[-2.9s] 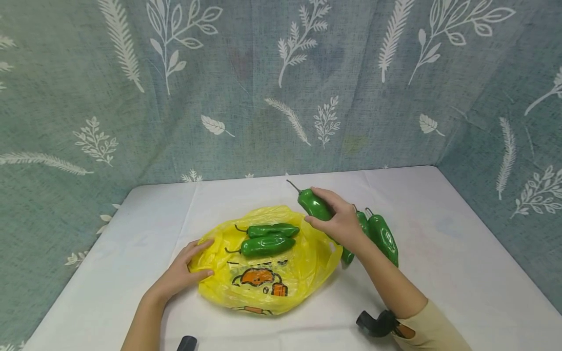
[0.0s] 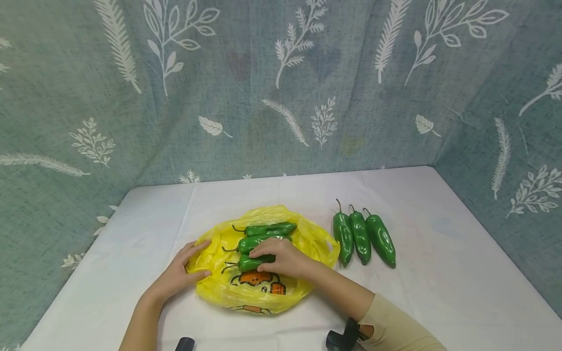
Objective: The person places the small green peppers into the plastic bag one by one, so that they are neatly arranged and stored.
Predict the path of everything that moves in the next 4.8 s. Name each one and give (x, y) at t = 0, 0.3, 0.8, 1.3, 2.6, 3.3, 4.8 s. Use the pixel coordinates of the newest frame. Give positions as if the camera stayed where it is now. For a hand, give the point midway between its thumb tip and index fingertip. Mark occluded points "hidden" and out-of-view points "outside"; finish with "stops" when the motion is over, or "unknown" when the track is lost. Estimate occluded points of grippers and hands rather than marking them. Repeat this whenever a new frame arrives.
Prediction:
right hand: (243, 262) (243, 261) (242, 255) (249, 247) (272, 232) (286, 226) (326, 214)

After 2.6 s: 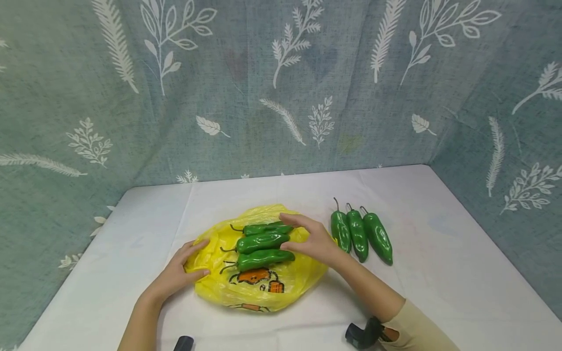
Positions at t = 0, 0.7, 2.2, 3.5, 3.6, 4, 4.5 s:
right hand: (270, 230) (284, 225) (323, 213) (355, 214) (355, 214) (356, 216) (361, 217)

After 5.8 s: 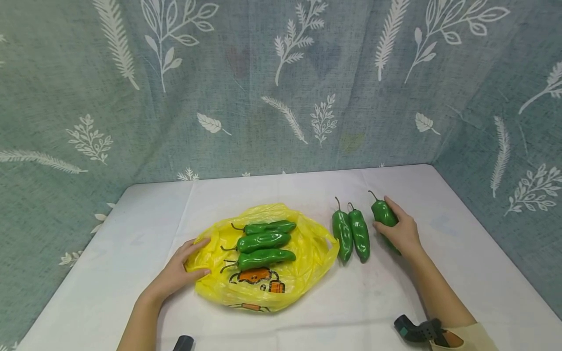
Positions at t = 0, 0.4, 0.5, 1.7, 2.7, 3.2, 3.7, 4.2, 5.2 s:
green pepper: (386, 221) (385, 218) (384, 217) (354, 205) (326, 210) (307, 218) (285, 230) (268, 249) (263, 277)
right hand: (370, 208) (367, 205) (367, 205) (334, 196) (306, 204) (286, 213) (265, 229) (251, 247) (243, 274)

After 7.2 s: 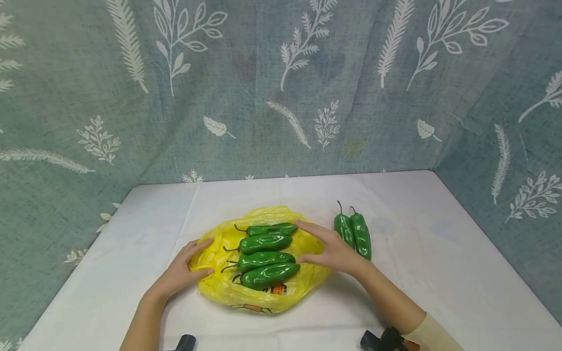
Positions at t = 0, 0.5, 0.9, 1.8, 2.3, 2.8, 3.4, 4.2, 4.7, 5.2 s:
green pepper: (361, 236) (361, 236) (361, 236) (361, 236) (360, 238) (364, 235) (365, 234) (367, 230) (368, 223) (368, 217)
right hand: (286, 241) (304, 231) (316, 225) (331, 219) (338, 217) (341, 219) (345, 221) (350, 218) (350, 212) (347, 209)

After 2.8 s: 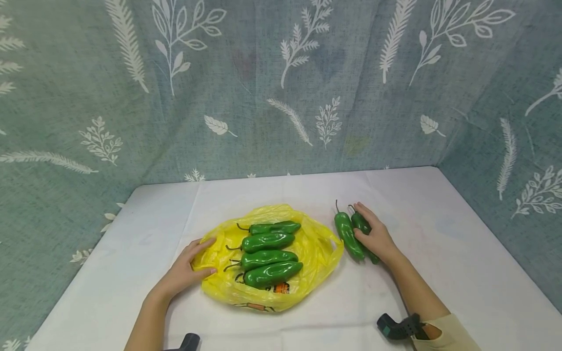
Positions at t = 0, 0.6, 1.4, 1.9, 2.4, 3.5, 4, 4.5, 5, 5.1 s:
green pepper: (365, 234) (366, 232) (368, 229) (370, 222) (368, 216) (348, 211) (325, 212) (302, 214) (280, 223) (275, 225)
right hand: (343, 217) (348, 219) (352, 216) (353, 210) (349, 207) (329, 205) (305, 208) (283, 211) (263, 223) (259, 225)

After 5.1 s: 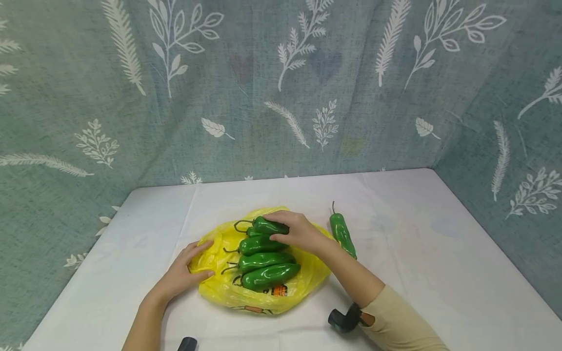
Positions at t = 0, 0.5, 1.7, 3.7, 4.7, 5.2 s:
right hand: (256, 227) (245, 230) (249, 229) (306, 209) (328, 213) (326, 219)

